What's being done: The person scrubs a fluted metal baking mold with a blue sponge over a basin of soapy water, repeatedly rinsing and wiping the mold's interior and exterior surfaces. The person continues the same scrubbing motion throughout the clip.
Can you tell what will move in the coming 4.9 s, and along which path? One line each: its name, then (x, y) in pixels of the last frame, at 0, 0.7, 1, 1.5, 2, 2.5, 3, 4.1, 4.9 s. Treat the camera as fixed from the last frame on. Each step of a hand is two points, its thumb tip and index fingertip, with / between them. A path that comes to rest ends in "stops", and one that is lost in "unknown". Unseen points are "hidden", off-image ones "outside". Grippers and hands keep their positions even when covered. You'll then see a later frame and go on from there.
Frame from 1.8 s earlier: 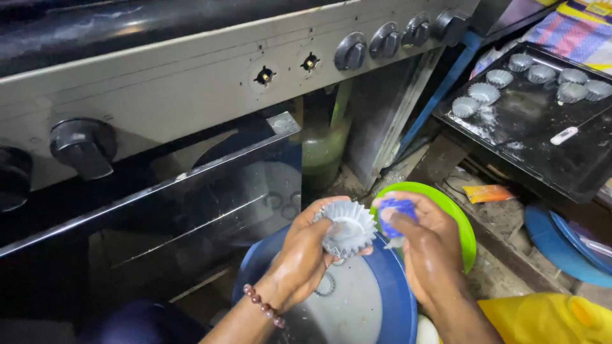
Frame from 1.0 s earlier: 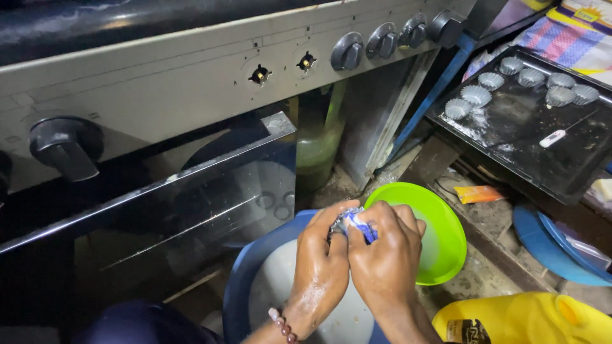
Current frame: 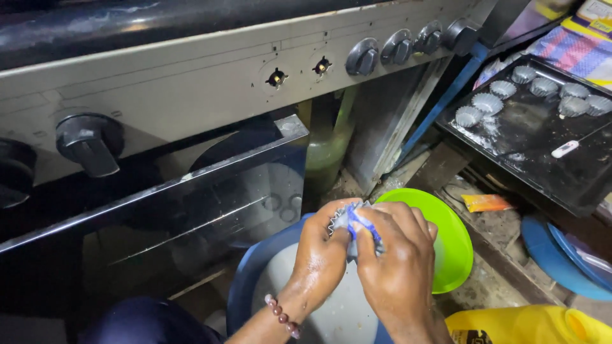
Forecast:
fluted metal baking mold: (344, 227) (350, 223) (352, 229) (351, 226) (350, 226) (350, 234) (359, 252) (350, 230) (355, 251)
blue sponge: (361, 225) (366, 225) (371, 228) (363, 232) (364, 233) (363, 233) (360, 229) (403, 234) (381, 237)
left hand: (342, 230)/(362, 206) (348, 244)/(369, 212) (354, 246)/(376, 218) (346, 236)/(369, 215) (348, 243)/(372, 221) (343, 244)/(371, 223) (349, 255)/(374, 240) (358, 209)/(360, 216) (365, 219)/(367, 219)
right hand: (363, 229)/(358, 213) (366, 218)/(366, 217) (367, 217)/(369, 221) (363, 236)/(356, 221) (360, 231)/(352, 226) (357, 226)/(354, 221) (365, 223)/(364, 215) (401, 224)/(403, 223) (374, 234)/(370, 237)

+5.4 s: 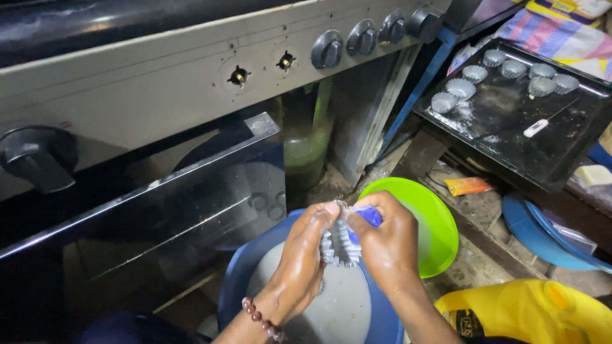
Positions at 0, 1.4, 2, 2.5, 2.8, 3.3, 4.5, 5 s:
fluted metal baking mold: (340, 237) (316, 235) (322, 215) (326, 218) (325, 222) (322, 221) (311, 216) (318, 220)
blue sponge: (365, 221) (351, 231) (353, 228) (316, 244) (321, 245) (318, 243) (337, 225) (320, 228)
left hand: (332, 208)/(342, 215) (321, 197)/(323, 225) (323, 196)/(350, 210) (322, 197)/(336, 192) (316, 196)/(335, 190) (315, 195)/(332, 188) (310, 187)/(331, 181) (317, 188)/(343, 191)
right hand: (353, 218)/(356, 212) (338, 227)/(345, 217) (346, 226)/(349, 212) (319, 263)/(306, 233) (315, 259)/(313, 241) (312, 260)/(309, 235) (335, 233)/(334, 200) (328, 228)/(313, 220)

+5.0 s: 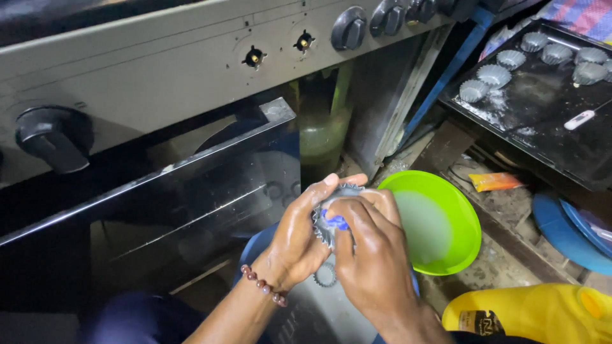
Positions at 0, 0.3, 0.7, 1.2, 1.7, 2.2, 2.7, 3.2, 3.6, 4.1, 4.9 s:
fluted metal baking mold: (334, 211) (336, 210) (335, 218) (336, 220) (336, 226) (326, 229) (329, 230) (325, 232) stops
blue sponge: (336, 220) (331, 223) (340, 224) (339, 224) (340, 227) (334, 230) (338, 231) (334, 230) (333, 237) (337, 235) (334, 229)
left hand: (335, 178)/(362, 182) (330, 174)/(355, 190) (340, 182)/(363, 188) (337, 187)/(363, 186) (342, 190)/(367, 189) (340, 186)/(361, 190) (337, 186)/(360, 188) (334, 189)/(358, 188) (336, 190)/(358, 190) (329, 188)/(356, 188) (338, 185)/(335, 204)
right hand: (344, 220)/(329, 212) (331, 227)/(323, 209) (336, 219)/(327, 212) (340, 220)/(329, 214) (336, 227)/(328, 215) (332, 224)/(323, 222) (331, 229)/(324, 226) (330, 230)/(325, 229) (324, 229)/(318, 229) (327, 232)/(322, 232) (331, 224)/(326, 218)

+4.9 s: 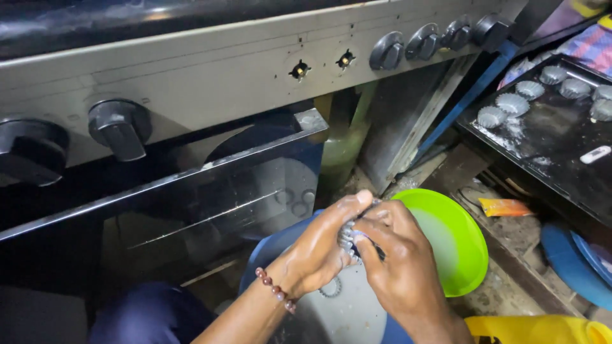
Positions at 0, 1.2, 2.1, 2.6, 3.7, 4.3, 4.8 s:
fluted metal baking mold: (351, 237) (355, 243) (352, 242) (362, 241) (355, 247) stops
left hand: (368, 196)/(363, 214) (368, 207)/(389, 204) (367, 197)/(378, 227) (371, 205)/(391, 209) (370, 206)/(392, 210) (375, 210)/(396, 207) (376, 214)/(395, 207)
right hand: (359, 233)/(353, 227) (358, 242)/(354, 241) (365, 244)/(359, 241) (368, 240)/(361, 235) (363, 241)/(356, 238) (366, 244)/(368, 246) (364, 243)/(365, 243)

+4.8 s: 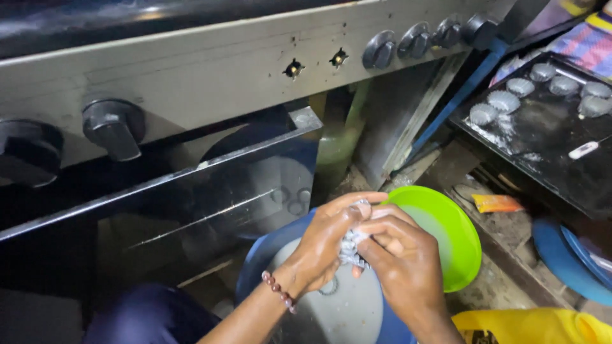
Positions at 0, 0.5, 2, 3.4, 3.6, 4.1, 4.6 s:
fluted metal baking mold: (353, 244) (351, 227) (348, 228) (362, 237) (367, 238) (363, 238) (361, 238)
blue sponge: (358, 238) (371, 223) (368, 221) (375, 230) (380, 223) (393, 220) (388, 230)
left hand: (369, 209)/(389, 202) (356, 183)/(365, 209) (355, 183)/(374, 209) (388, 220)/(383, 215) (387, 233)/(394, 212) (364, 218)/(376, 209) (373, 222)/(379, 211)
right hand: (358, 238)/(358, 238) (386, 222)/(380, 211) (379, 219)/(378, 212) (387, 235)/(386, 221) (396, 228)/(395, 223) (431, 206)/(420, 205) (401, 225)/(389, 214)

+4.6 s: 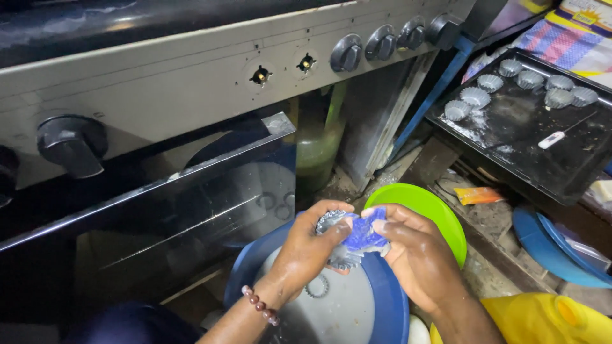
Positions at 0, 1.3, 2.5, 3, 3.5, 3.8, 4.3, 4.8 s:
fluted metal baking mold: (338, 241) (348, 229) (346, 238) (345, 241) (338, 232) (340, 234) (345, 238) (339, 230)
blue sponge: (365, 231) (363, 226) (356, 227) (349, 226) (349, 227) (352, 229) (346, 229) (348, 232)
left hand: (350, 225)/(356, 213) (346, 235)/(360, 205) (344, 203)/(364, 202) (337, 202)/(360, 203) (324, 188)/(357, 195) (335, 193)/(371, 196) (338, 196)/(364, 198) (328, 188)/(348, 201)
right hand: (378, 226)/(366, 216) (361, 223)/(363, 208) (352, 223)/(357, 224) (353, 223)/(360, 225) (351, 229)/(349, 214) (348, 227)/(347, 216) (348, 220)/(343, 216) (344, 229)/(342, 221)

